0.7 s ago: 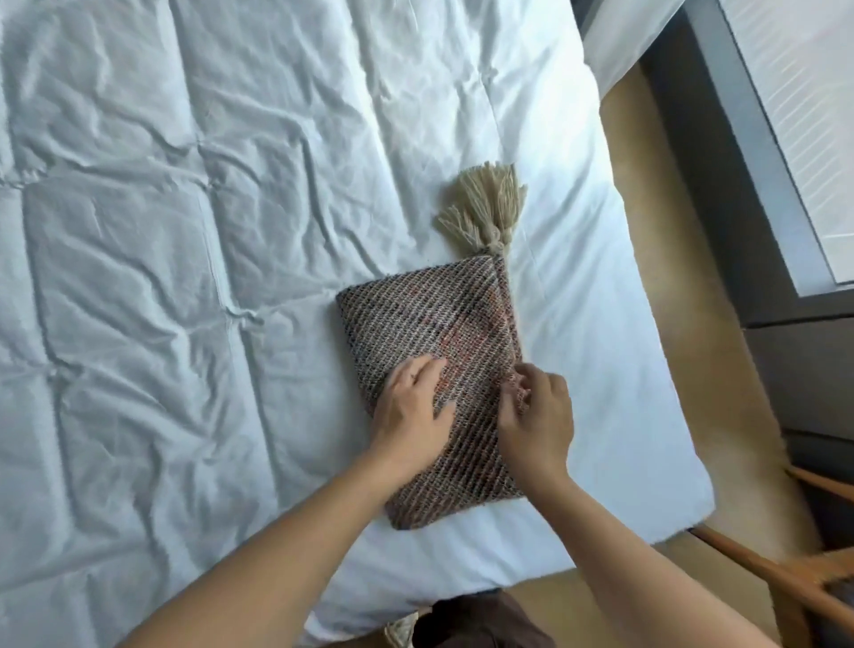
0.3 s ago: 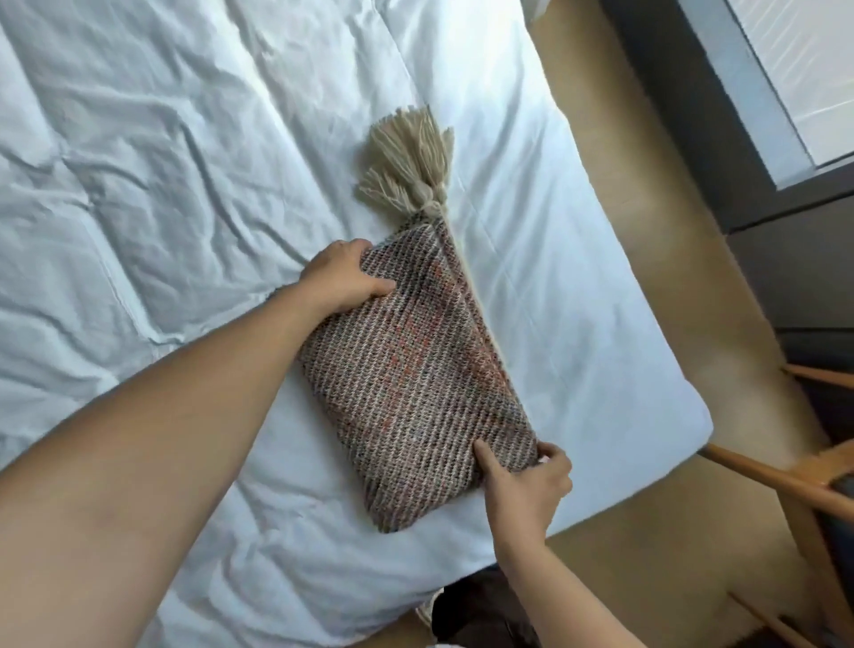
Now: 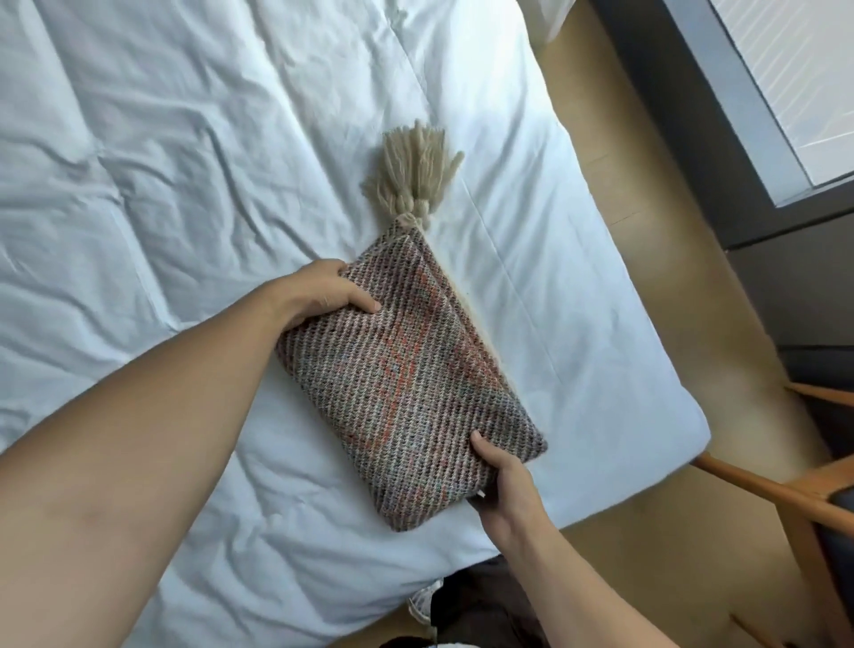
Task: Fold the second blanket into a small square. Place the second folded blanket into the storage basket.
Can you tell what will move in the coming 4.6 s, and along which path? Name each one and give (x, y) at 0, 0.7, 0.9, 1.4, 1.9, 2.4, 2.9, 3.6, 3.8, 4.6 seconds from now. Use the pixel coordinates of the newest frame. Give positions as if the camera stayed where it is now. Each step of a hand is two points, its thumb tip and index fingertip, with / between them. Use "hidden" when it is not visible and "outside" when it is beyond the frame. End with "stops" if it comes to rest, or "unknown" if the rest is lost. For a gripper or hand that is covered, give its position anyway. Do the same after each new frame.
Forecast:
woven multicolored blanket with tassels: (411, 377) (148, 461) (286, 455) (307, 419) (307, 419) (307, 419) (291, 438) outside outside outside
left hand: (380, 311)/(371, 295) outside (166, 516)/(104, 520) (276, 404)/(229, 368) (278, 425)/(228, 386) (304, 454)/(262, 418) (212, 462)/(220, 443) unknown
right hand: (467, 439)/(464, 434) (255, 345)/(289, 313) (359, 400)/(415, 360) (318, 382)/(328, 325) (312, 393)/(323, 332) (329, 435)/(329, 380) (349, 387)/(361, 378) outside unknown

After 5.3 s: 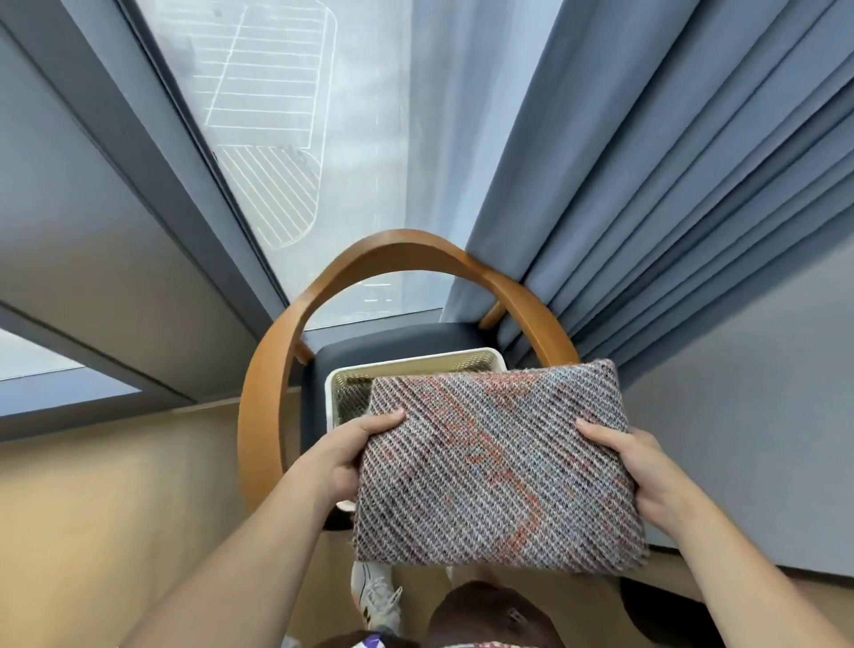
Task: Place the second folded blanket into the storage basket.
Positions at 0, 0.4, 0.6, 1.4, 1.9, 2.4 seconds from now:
woven multicolored blanket with tassels: (496, 468) (466, 429) (438, 414) (427, 410) (424, 424) (423, 418)
left hand: (410, 428)/(408, 427) (387, 417)/(382, 404) (369, 404)/(365, 393) (400, 403)/(377, 372) (391, 404)/(359, 379) (409, 416)/(382, 383)
right hand: (574, 430)/(573, 426) (516, 391)/(518, 391) (483, 380)/(489, 383) (464, 393)/(478, 363) (448, 401)/(461, 373) (442, 407)/(453, 376)

